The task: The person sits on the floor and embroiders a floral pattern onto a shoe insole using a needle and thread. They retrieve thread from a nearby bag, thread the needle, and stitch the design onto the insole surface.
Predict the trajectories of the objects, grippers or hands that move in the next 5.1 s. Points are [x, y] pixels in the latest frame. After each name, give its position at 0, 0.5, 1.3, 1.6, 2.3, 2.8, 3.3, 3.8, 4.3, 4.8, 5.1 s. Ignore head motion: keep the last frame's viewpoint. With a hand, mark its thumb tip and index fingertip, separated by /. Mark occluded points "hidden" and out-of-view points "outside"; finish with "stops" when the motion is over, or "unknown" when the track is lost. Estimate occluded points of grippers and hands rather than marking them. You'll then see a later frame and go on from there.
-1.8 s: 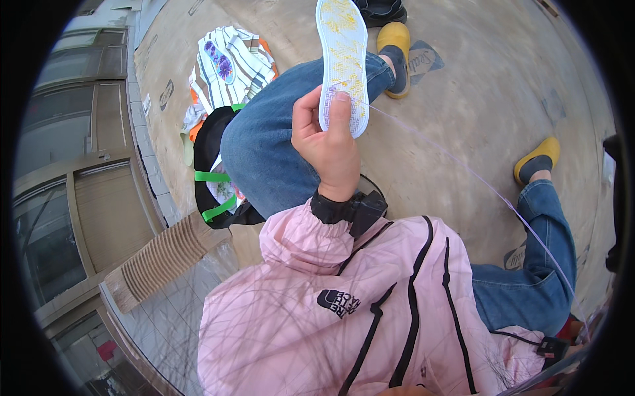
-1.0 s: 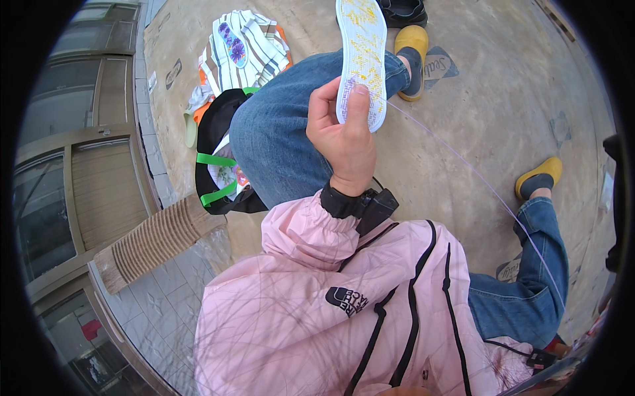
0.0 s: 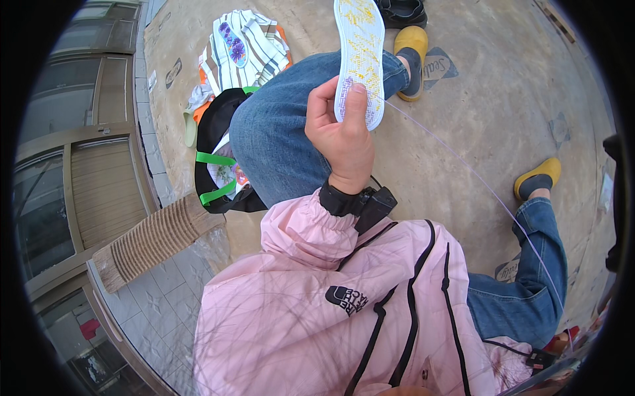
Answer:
sunflower embroidered insole: [361, 57] [361, 57] [393, 57] [520, 117] [560, 193] [528, 174] [526, 179] [525, 182] [523, 182] [525, 188] [524, 189]
needle with purple thread: [512, 216] [512, 216] [540, 267] [538, 264] [532, 253] [523, 241] hidden hidden hidden hidden hidden
left hand: [359, 87]/[346, 79] [356, 87]/[346, 80] [385, 95]/[374, 84] [458, 165]/[479, 155] [505, 262]/[531, 194] [506, 248]/[517, 218] [502, 252]/[510, 222] stops
right hand: [559, 151]/[560, 149] [559, 154]/[562, 150] [596, 233]/[603, 230] [536, 251]/[540, 239] [544, 239]/[540, 233] [521, 243]/[529, 231] [503, 243]/[511, 239] [500, 245]/[509, 245] stops

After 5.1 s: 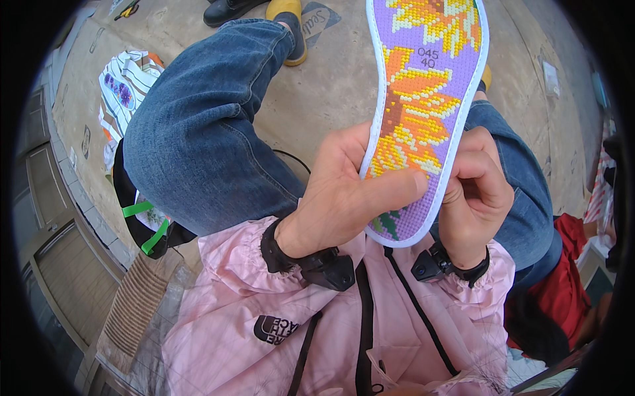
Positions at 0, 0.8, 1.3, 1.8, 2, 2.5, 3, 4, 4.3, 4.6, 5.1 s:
sunflower embroidered insole: [425, 87] [408, 67] [343, 27] [403, 94] [392, 94] [378, 89] [380, 98] [411, 200] [417, 206] stops
needle with purple thread: hidden [419, 150] [494, 143] [592, 243] [583, 249] [580, 256] [569, 245] [438, 162] [427, 160] [438, 142] [428, 159]
left hand: [420, 180]/[427, 142] [416, 152]/[416, 114] [346, 95]/[337, 92] [301, 101]/[296, 85] [296, 98]/[290, 82] [283, 91]/[279, 79] [292, 92]/[279, 80] [381, 167]/[401, 168] [388, 170]/[409, 172] [390, 174]/[411, 176] [391, 175]/[410, 179]
right hand: [424, 171]/[435, 170] [437, 154]/[441, 142] [610, 247]/[604, 245] unknown

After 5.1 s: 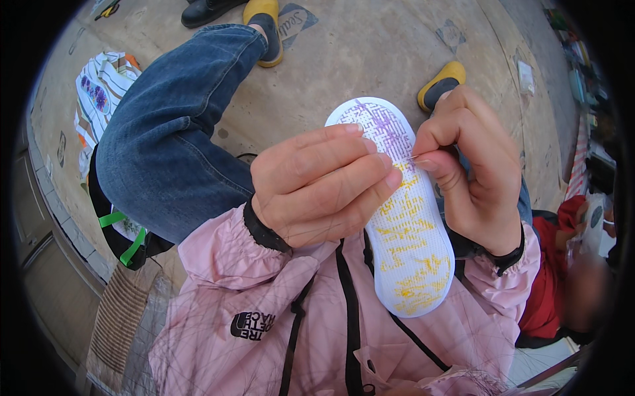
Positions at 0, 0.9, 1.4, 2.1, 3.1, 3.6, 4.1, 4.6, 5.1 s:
sunflower embroidered insole: [400, 206] [363, 30] [367, 54] [395, 61] [376, 58] [401, 60] [387, 49] [331, 20] [371, 52]
needle with purple thread: [410, 159] [445, 133] [392, 139] [391, 138] [387, 139] [381, 125] [376, 113] [371, 121] [479, 181]
left hand: [371, 175]/[392, 178] [356, 112]/[342, 97] [373, 135]/[354, 102] [374, 139]/[352, 122] [371, 140]/[351, 118] [355, 135]/[353, 136] [345, 128]/[342, 127] [349, 127]/[335, 112] [385, 155]/[373, 112]
right hand: [418, 154]/[429, 149] [486, 111]/[488, 107] [413, 155]/[413, 138] [410, 155]/[411, 138] [410, 156]/[409, 141] [384, 144]/[389, 134] [398, 134]/[403, 125] [385, 136]/[395, 129] [392, 123]/[376, 143]

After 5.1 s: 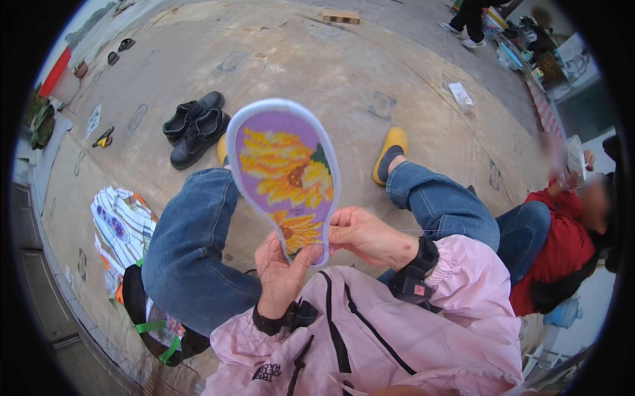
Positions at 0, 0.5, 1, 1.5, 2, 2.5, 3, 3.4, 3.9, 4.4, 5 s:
sunflower embroidered insole: [291, 188] [244, 192] [148, 239] [152, 328] [247, 324] [274, 254] [301, 236] [298, 229] [297, 232] [294, 255] [300, 245]
needle with purple thread: [397, 232] [360, 199] [368, 165] [392, 178] hidden hidden hidden hidden hidden [319, 284] [325, 289]
left hand: [319, 246]/[306, 223] [279, 243]/[279, 220] [190, 281]/[186, 254] [211, 365]/[202, 340] [313, 375]/[304, 342] [318, 319]/[321, 293] [324, 297]/[325, 268] [318, 292]/[319, 263] [321, 293]/[318, 264] [278, 286]/[303, 266] [297, 299]/[317, 266]
right hand: [318, 225]/[316, 240] [409, 132]/[410, 139] [564, 141]/[563, 149] [582, 165]/[577, 170] [349, 331]/[349, 338] [351, 259]/[347, 270] [349, 248]/[351, 250] [331, 244]/[334, 247] [347, 259]/[347, 254] [329, 286]/[327, 279] [328, 290]/[329, 281]

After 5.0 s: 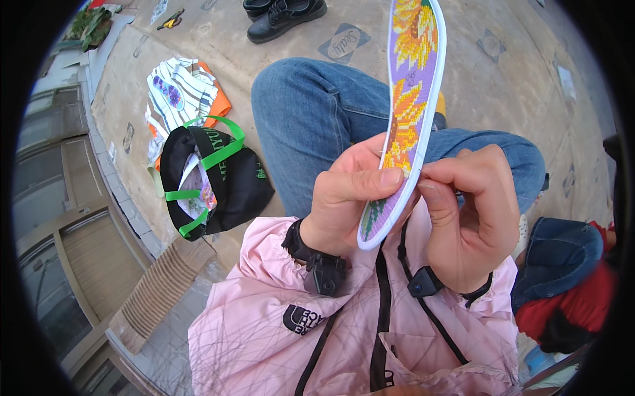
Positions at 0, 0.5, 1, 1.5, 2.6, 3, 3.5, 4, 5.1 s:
sunflower embroidered insole: [409, 104] [391, 97] [387, 95] [378, 87] [388, 89] [380, 87] [349, 83] [370, 88] [355, 83]
needle with purple thread: [421, 176] [426, 173] [430, 170] [434, 168] [425, 190] [419, 209] [440, 179] [451, 166] [428, 171]
left hand: [382, 174]/[418, 144] [404, 177]/[405, 123] [394, 180]/[402, 122] [398, 168]/[387, 121] [402, 167]/[386, 132] [397, 163]/[383, 129] [377, 159]/[360, 114] [390, 170]/[378, 115] [383, 171]/[369, 118]
right hand: [423, 179]/[432, 166] [425, 176]/[434, 174] [429, 180]/[442, 174] [446, 177]/[448, 165] [425, 189]/[434, 187] [427, 234]/[430, 236] [450, 215]/[447, 217] [483, 168]/[478, 159] [439, 185]/[442, 174]

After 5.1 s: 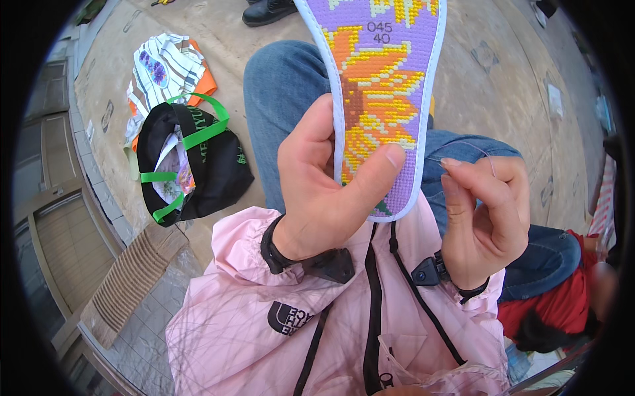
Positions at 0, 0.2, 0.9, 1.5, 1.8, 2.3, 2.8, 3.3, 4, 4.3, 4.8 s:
sunflower embroidered insole: [379, 64] [391, 66] [445, 92] [455, 237] [404, 55] [271, 160] [370, 72] [411, 71] [510, 77] [524, 100] [520, 74]
needle with purple thread: [437, 161] [424, 160] [415, 148] [422, 141] [440, 156] [396, 140] [471, 153] [435, 157] [428, 160] [425, 162] [417, 165]
left hand: [398, 156]/[387, 102] [405, 155]/[386, 106] [400, 151]/[402, 128] [414, 175]/[414, 157] [388, 124]/[383, 97] [388, 154]/[371, 131] [359, 129]/[380, 107] [395, 126]/[406, 90] [400, 171]/[398, 163] [431, 177]/[428, 136] [397, 178]/[392, 178]
right hand: [444, 177]/[452, 165] [435, 180]/[440, 164] [431, 168]/[433, 157] [422, 156]/[428, 148] [479, 134]/[483, 128] [401, 130]/[399, 135] [575, 152]/[569, 154] [466, 139]/[465, 138] [471, 120]/[489, 132] [475, 141]/[491, 157] [485, 135]/[496, 151]

